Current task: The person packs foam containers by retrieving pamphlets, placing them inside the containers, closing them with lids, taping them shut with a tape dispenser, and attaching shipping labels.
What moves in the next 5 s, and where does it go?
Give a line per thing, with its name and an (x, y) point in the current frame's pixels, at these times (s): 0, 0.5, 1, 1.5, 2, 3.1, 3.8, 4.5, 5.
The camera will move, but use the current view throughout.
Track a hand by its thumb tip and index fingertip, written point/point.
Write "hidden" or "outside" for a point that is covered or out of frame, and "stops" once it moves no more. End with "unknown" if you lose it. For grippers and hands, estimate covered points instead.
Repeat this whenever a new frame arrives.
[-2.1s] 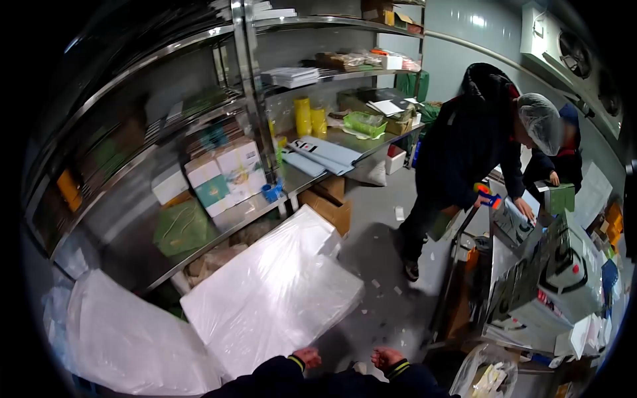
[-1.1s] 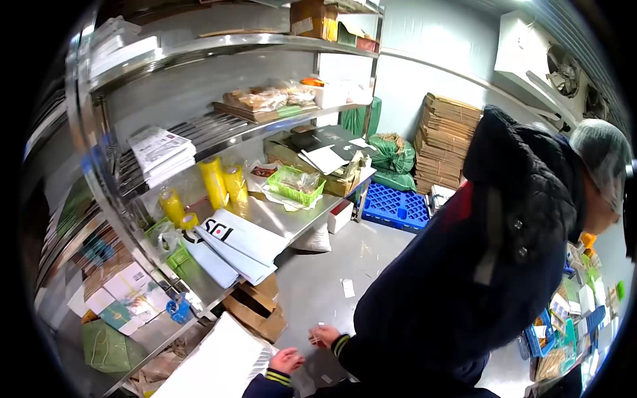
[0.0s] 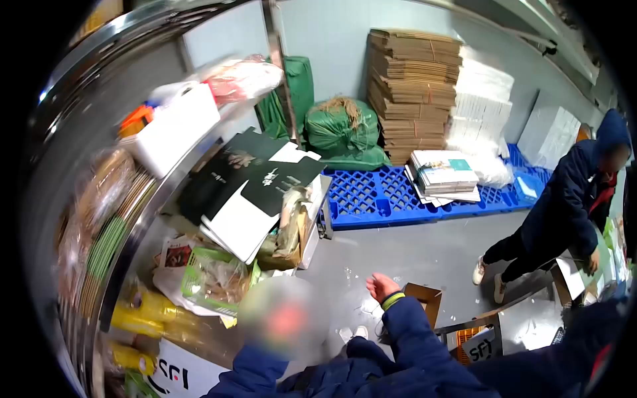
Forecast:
dark green flat carton blanks: (249, 189) (258, 181) (232, 167) (229, 182) (267, 172) (253, 133) (267, 127) (267, 127) hidden
stack of green pamphlets: hidden hidden (280, 138) (274, 146) hidden (290, 145) (315, 130) (227, 338) hidden
left hand: (296, 316)/(295, 308) (287, 211)/(281, 199) (246, 159)/(242, 148) (234, 161)/(232, 148) (289, 183)/(281, 173) (277, 145)/(263, 140) (325, 150)/(313, 150) (262, 325)/(243, 344) unknown
right hand: (374, 276)/(370, 275) (312, 178)/(310, 184) (269, 158)/(263, 155) (275, 154)/(279, 140) (272, 158)/(273, 147) (302, 139)/(301, 136) (324, 118)/(310, 119) (256, 223)/(253, 231) outside

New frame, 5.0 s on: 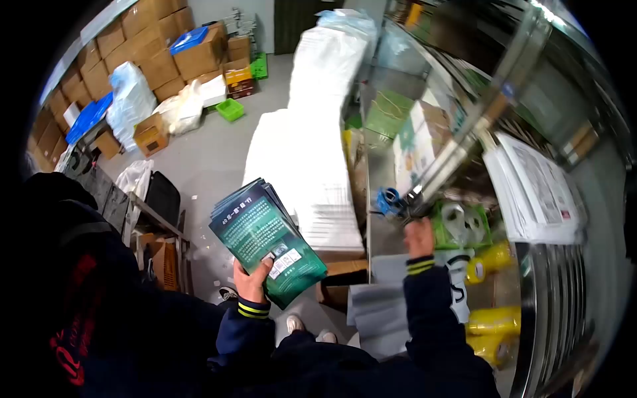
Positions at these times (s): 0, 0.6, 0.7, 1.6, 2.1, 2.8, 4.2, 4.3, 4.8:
stack of green pamphlets: (265, 242) (243, 210) (245, 206) (152, 126) (141, 102) (96, 126) (45, 211) (43, 218) hidden
left hand: (268, 259)/(260, 246) (249, 220)/(239, 221) (246, 214)/(238, 214) (152, 135)/(151, 136) (139, 114)/(144, 112) (100, 138)/(102, 138) (46, 211)/(46, 220) (45, 217)/(46, 226) unknown
right hand: (413, 226)/(423, 218) (482, 227)/(496, 229) (483, 244)/(499, 252) (221, 129)/(222, 130) (151, 96)/(150, 99) (100, 113)/(99, 119) (47, 205)/(47, 214) (45, 211)/(45, 219) unknown

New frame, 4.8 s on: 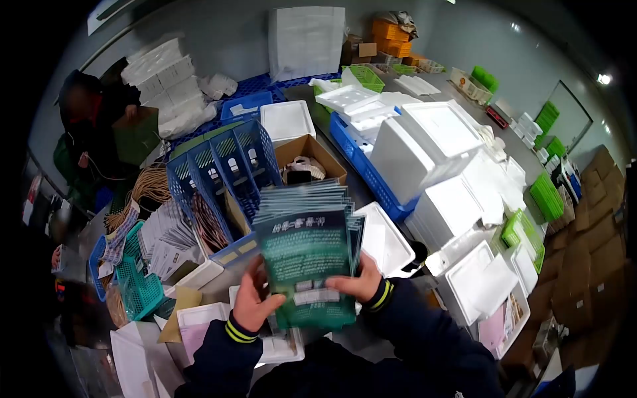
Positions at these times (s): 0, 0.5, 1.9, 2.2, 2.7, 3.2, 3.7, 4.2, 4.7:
stack of green pamphlets: (309, 259) (330, 115) (305, 147) stops
green matsutake pamphlet: hidden hidden (286, 232) (251, 285) (303, 282) (287, 282) (264, 293) (267, 295) (269, 298)
white foam container: (274, 338) (274, 338) (274, 338) (274, 338) (272, 321) (272, 328) (274, 331) stops
left hand: (282, 297)/(262, 257) (269, 296)/(260, 282) (186, 338)/(185, 330) (188, 337)/(187, 326) (244, 301)/(239, 283) (262, 310)/(258, 295) (266, 317)/(259, 301) stops
right hand: (330, 284)/(330, 252) (330, 135)/(344, 122) (290, 249)/(285, 224) (246, 308)/(244, 284) (289, 300)/(296, 283) (282, 291)/(282, 284) (261, 294)/(257, 286) (264, 294)/(259, 289) (267, 294)/(267, 289)

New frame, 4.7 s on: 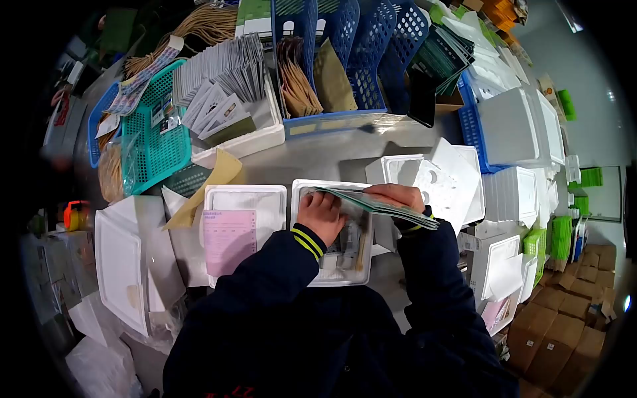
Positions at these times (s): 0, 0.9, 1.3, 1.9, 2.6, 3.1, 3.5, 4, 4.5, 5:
green matsutake pamphlet: (373, 204) (368, 188) (362, 209) (362, 218) (356, 219) (357, 198) (359, 195) (337, 238) (337, 233) (334, 234)
left hand: (343, 217)/(337, 200) (342, 220)/(336, 201) (343, 219)/(338, 206) (343, 225)/(340, 203) (344, 222)/(340, 201) (339, 220)/(330, 196) (341, 218)/(332, 194) (307, 251)/(316, 231) (325, 271)/(336, 236) (326, 270)/(330, 235)
right hand: (376, 199)/(372, 191) (362, 190)/(351, 185) (355, 209)/(353, 190) (362, 208)/(359, 193) (358, 211)/(352, 196) (363, 198)/(353, 190) (361, 201)/(358, 187) (354, 263)/(339, 251) (375, 273)/(373, 262) (446, 231)/(446, 234)

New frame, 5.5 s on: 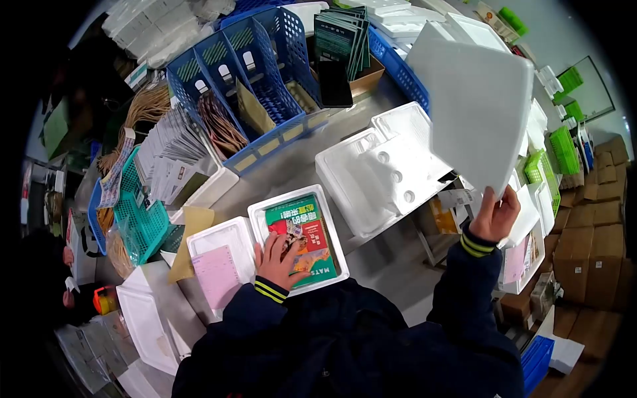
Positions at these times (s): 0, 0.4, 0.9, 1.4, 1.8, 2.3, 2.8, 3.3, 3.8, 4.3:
white foam container: (299, 241) (299, 241) (299, 241) (299, 241) (299, 241) (299, 241) (304, 259) (281, 268) stops
white foam lid: (480, 114) (294, 242) (312, 247) (310, 232) (314, 226) (314, 228) (307, 247) (283, 261) (289, 262) (284, 266)
black tape dispenser with yellow roll: (448, 178) (448, 178) (448, 178) (448, 178) (448, 178) (451, 165) (472, 206) (314, 232) (303, 218) (315, 233)
left hand: (306, 275)/(297, 244) (262, 282)/(262, 270) (324, 189)/(310, 182) (307, 162)/(293, 164) (302, 160)/(290, 168) (305, 162)/(294, 167) (309, 193)/(298, 191) (270, 204)/(265, 206) (264, 201)/(262, 190) (266, 203)/(263, 194)
right hand: (489, 190)/(504, 185) (347, 267)/(349, 264) (335, 279)/(344, 266) (355, 245)/(351, 240) (364, 227)/(352, 231) (446, 173)/(446, 173) (472, 225)/(473, 218) (340, 223)/(332, 235) (323, 198)/(320, 211) (335, 213)/(327, 225)

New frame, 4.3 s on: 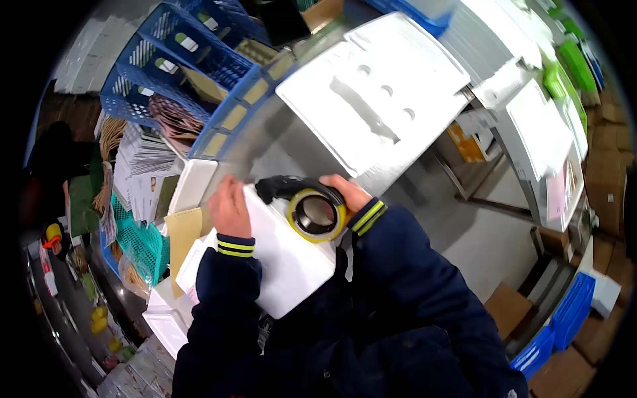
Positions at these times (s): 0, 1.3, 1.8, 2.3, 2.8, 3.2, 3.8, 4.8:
white foam container: (284, 254) (266, 245) (275, 222) (288, 219) (262, 221) (262, 222) (263, 223) (270, 222)
white foam lid: (284, 251) (258, 251) (264, 220) (286, 218) (262, 221) (259, 222) (255, 223) (265, 229)
black tape dispenser with yellow roll: (309, 204) (354, 288) (359, 233) (344, 282) (322, 204) (351, 246) (350, 263) (440, 225)
left hand: (239, 186)/(232, 177) (205, 194)/(202, 194) (292, 196)/(279, 171) (308, 195)/(332, 185) (228, 233)/(210, 221) unknown
right hand: (326, 172)/(320, 191) (376, 273)/(363, 281) (380, 214)/(365, 223) (361, 276)/(350, 274) (350, 186)/(338, 195) (372, 227)/(359, 233) (372, 251)/(360, 254) (436, 242)/(445, 229)

